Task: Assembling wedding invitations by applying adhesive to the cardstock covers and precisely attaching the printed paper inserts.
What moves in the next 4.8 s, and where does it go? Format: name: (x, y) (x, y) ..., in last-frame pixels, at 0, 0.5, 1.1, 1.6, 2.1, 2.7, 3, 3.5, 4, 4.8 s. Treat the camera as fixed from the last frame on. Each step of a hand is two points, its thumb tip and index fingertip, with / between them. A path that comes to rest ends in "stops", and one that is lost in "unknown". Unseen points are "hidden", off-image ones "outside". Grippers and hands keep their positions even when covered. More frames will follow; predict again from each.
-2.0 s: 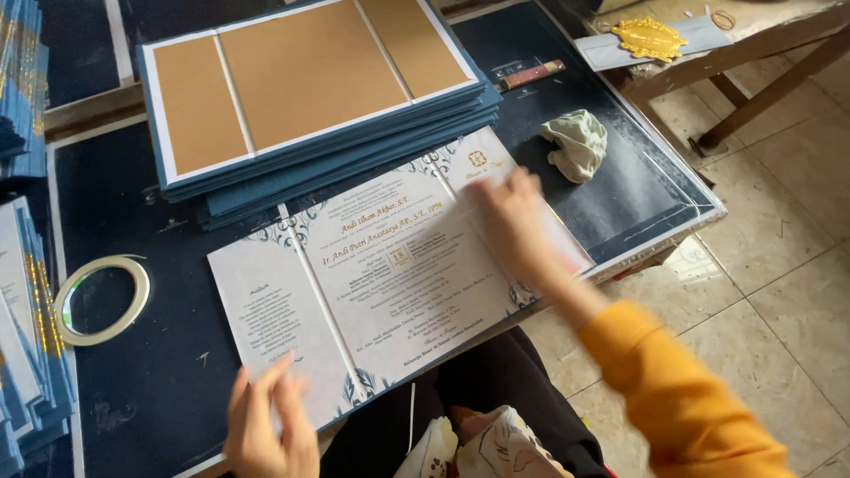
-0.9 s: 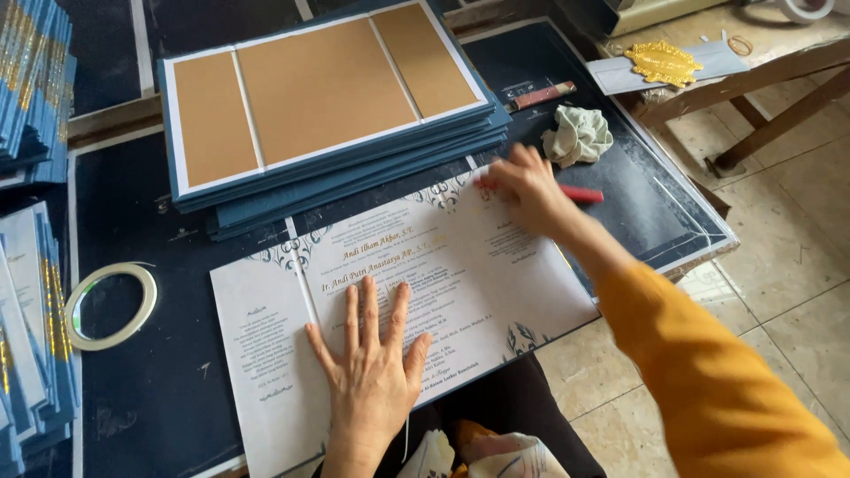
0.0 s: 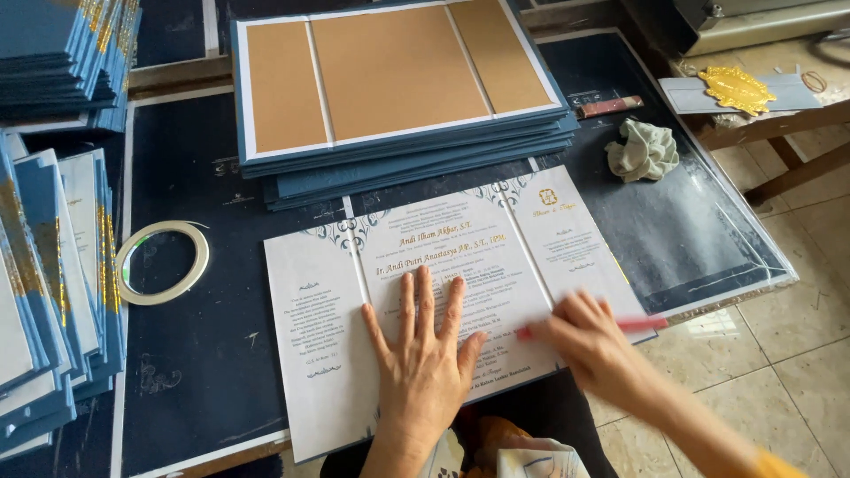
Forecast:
red utility knife: (592, 329) (515, 222) (460, 210) (427, 236) (390, 351) (498, 223) (487, 261) (465, 335) (437, 428) (646, 173)
left hand: (486, 334)/(459, 276) (407, 331)/(389, 282) (328, 329)/(294, 280) (326, 327)/(300, 287) (264, 329)/(264, 290) (277, 334)/(269, 291) (287, 326)/(280, 283) (281, 328)/(276, 286) (282, 327)/(275, 285) (523, 384)/(507, 312)
right hand: (560, 335)/(527, 331) (478, 222)/(458, 221) (421, 209)/(417, 217) (387, 238)/(376, 251) (367, 363)/(324, 387) (467, 218)/(437, 200) (476, 205)/(460, 191) (499, 191)/(477, 172) (376, 426)/(354, 403) (610, 160)/(626, 148)

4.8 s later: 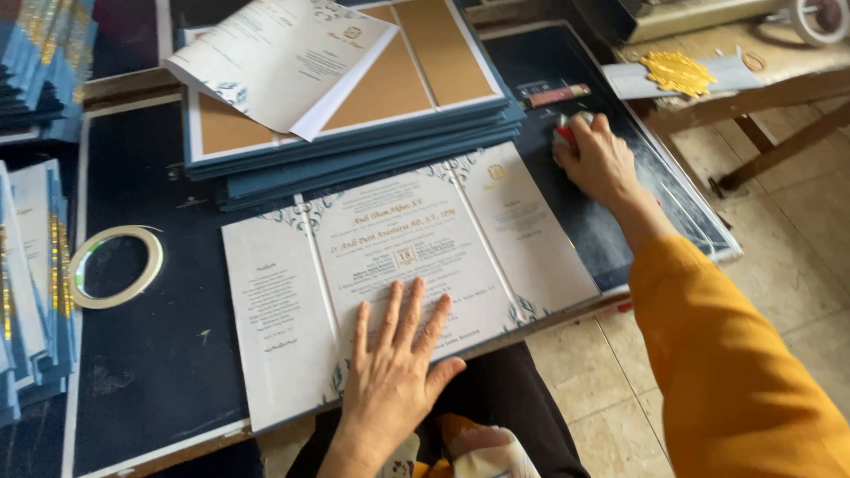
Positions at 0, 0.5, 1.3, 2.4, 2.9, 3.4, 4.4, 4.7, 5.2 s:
blue trifold invitation with white printed insert: (405, 272) (405, 272) (405, 272) (405, 272) (405, 272) (405, 272) (399, 271) (408, 292) (411, 287)
red utility knife: (591, 157) (515, 198) (399, 348) (446, 192) (361, 380) (552, 320) (553, 165) (642, 319) (284, 322)
crumpled pale green cloth: (574, 138) (467, 178) (343, 306) (396, 167) (314, 341) (513, 269) (511, 160) (579, 283) (215, 329)
left hand: (467, 363)/(447, 294) (425, 344)/(443, 288) (269, 311)/(245, 278) (268, 321)/(245, 281) (268, 320)/(248, 282) (270, 320)/(251, 281) (455, 313)/(441, 252) (468, 341)/(450, 278) (497, 363)/(502, 316)
right hand: (557, 146)/(572, 134) (459, 195)/(464, 191) (366, 353)/(329, 324) (399, 183)/(394, 167) (313, 381)/(294, 349) (523, 299)/(512, 275) (506, 155)/(509, 156) (588, 308)/(579, 298) (236, 348)/(202, 328)

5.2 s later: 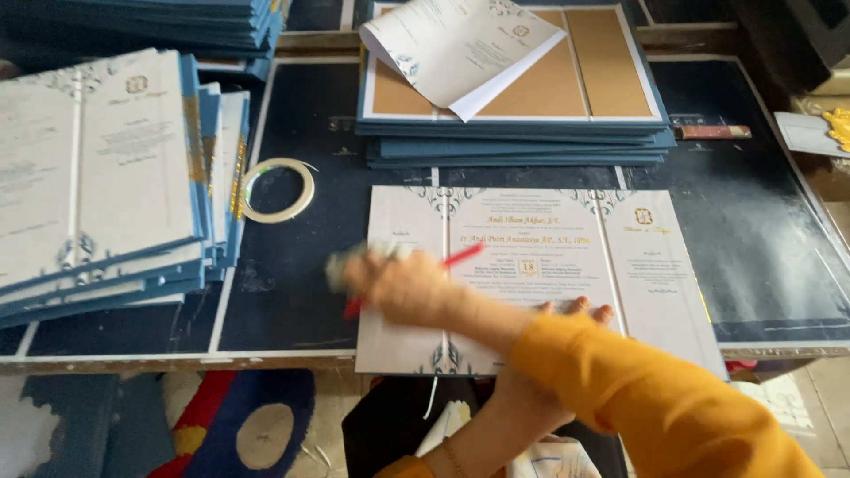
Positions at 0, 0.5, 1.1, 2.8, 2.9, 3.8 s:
blue trifold invitation with white printed insert: (531, 281) (525, 283) (533, 279) hidden outside (114, 145)
red utility knife: (413, 279) (631, 216) (729, 331) (720, 221) (724, 223) (774, 252)
crumpled pale green cloth: (359, 267) (576, 178) (669, 264) (720, 202) (721, 201) (737, 190)
left hand: (603, 378)/(618, 334) (614, 387)/(607, 315) (448, 387)/(431, 288) unknown
right hand: (371, 289)/(346, 263) (572, 195)/(581, 182) (665, 276)/(683, 274) (711, 217)/(710, 212) unknown

